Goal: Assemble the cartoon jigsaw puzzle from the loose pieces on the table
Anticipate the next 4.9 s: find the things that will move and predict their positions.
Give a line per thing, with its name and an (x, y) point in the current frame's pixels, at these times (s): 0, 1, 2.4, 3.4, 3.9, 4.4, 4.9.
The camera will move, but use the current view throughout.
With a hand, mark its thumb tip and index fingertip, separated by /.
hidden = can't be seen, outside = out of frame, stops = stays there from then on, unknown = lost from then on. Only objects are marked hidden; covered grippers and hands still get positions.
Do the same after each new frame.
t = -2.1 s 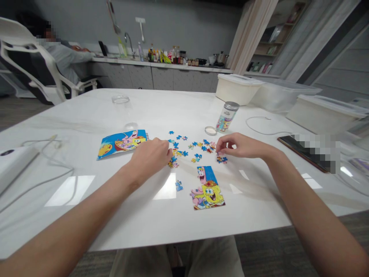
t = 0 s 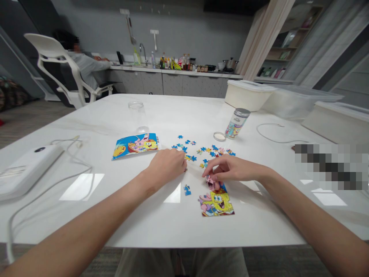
left hand: (182, 159)/(177, 165) (156, 148)/(155, 150) (190, 151)/(194, 146) (190, 152)/(192, 150) (194, 152)/(194, 152) (190, 151)/(188, 152) (189, 151)/(188, 151)
right hand: (211, 180)/(204, 181) (228, 164)/(223, 167) (229, 142)/(222, 141) (225, 144)/(221, 143) (234, 143)/(226, 142) (221, 149)/(220, 150) (222, 151)/(224, 152)

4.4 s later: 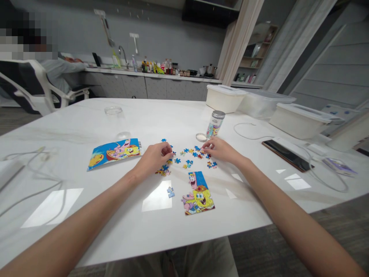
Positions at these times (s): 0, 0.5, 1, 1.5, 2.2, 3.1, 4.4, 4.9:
pink patterned jigsaw piece: (204, 148) (205, 150) (203, 149) (190, 161) (189, 166) (190, 166) (190, 167) (189, 170)
left hand: (173, 154)/(171, 155) (173, 154)/(171, 154) (172, 155)/(171, 154) (189, 164)/(189, 168) (186, 164)/(186, 169) (188, 168)/(189, 171) (187, 167)/(186, 171) (187, 171)/(184, 176)
right hand: (203, 150)/(203, 150) (204, 151)/(206, 152) (202, 151)/(203, 149) (191, 161)/(193, 162) (191, 169)/(189, 165) (190, 168)/(191, 166) (189, 170)/(190, 166) (191, 173)/(189, 172)

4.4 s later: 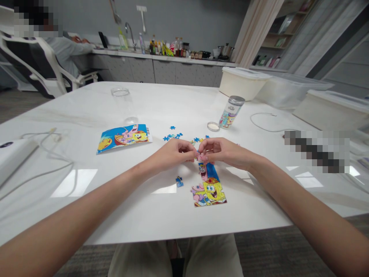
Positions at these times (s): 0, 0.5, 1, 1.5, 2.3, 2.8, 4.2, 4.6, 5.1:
pink patterned jigsaw piece: (202, 157) (200, 160) (199, 175) (197, 181) (199, 183) stops
left hand: (198, 157)/(196, 161) (198, 160)/(194, 166) (190, 197)/(203, 201) (184, 196)/(197, 202) (187, 197)/(199, 201) (187, 197)/(199, 201) (189, 192)/(202, 190) (195, 199)/(184, 188) (195, 192)/(185, 186)
right hand: (201, 160)/(201, 156) (202, 164)/(200, 162) (201, 177)/(198, 178) (198, 179)/(195, 182) (199, 179)/(196, 181) (201, 179)/(198, 182) (203, 171)/(200, 172) (207, 157)/(210, 161) (209, 152)/(215, 160)

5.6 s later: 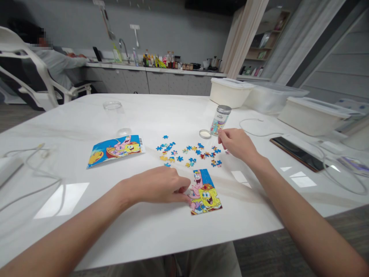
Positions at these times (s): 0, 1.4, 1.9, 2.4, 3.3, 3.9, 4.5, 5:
pink jigsaw piece: (225, 153) (225, 153) (225, 153) (225, 153) (225, 150) (225, 151) (224, 151) (209, 147)
blue jigsaw piece: (173, 195) (173, 195) (173, 195) (173, 195) (171, 185) (172, 183) (170, 178) hidden
left hand: (189, 201)/(176, 197) (166, 183)/(151, 190) (152, 156)/(150, 156) (159, 166)/(156, 168) (169, 176)/(162, 174) (170, 178)/(162, 174) (167, 173)/(154, 175) (176, 176)/(166, 179)
right hand: (220, 132)/(220, 145) (225, 147)/(221, 150) (224, 146)/(220, 149) (225, 144)/(220, 148) (227, 150)/(224, 150) (226, 152)/(225, 152) (225, 152)/(226, 152) (208, 149)/(208, 148)

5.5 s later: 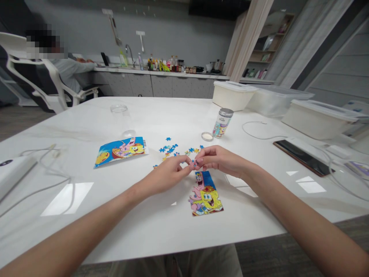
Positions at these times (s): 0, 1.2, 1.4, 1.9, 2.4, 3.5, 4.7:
pink jigsaw piece: (195, 165) (194, 178) (195, 178) (193, 184) (193, 185) (191, 188) (193, 189)
left hand: (195, 166)/(192, 173) (192, 178)/(192, 184) (193, 175)/(191, 182) (191, 191)/(188, 193) (181, 211)/(190, 211) (178, 214)/(196, 211) (182, 194)/(193, 195)
right hand: (196, 164)/(197, 163) (196, 178)/(197, 181) (197, 181)/(198, 183) (195, 182)/(193, 183) (193, 183)/(192, 186) (195, 187)/(190, 190) (199, 181)/(197, 185)

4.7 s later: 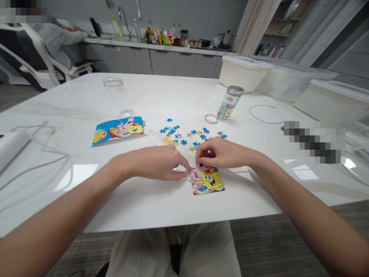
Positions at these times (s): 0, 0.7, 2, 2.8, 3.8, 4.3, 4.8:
left hand: (183, 174)/(193, 175) (190, 183)/(190, 173) (188, 172)/(196, 176) (188, 196)/(197, 199) (191, 199)/(200, 195) (191, 198)/(197, 199) (187, 176)/(185, 178)
right hand: (200, 163)/(198, 167) (203, 172)/(199, 172) (205, 175)/(202, 177) (205, 169)/(204, 174) (206, 171)/(204, 175) (207, 169)/(204, 173) (208, 142)/(207, 145)

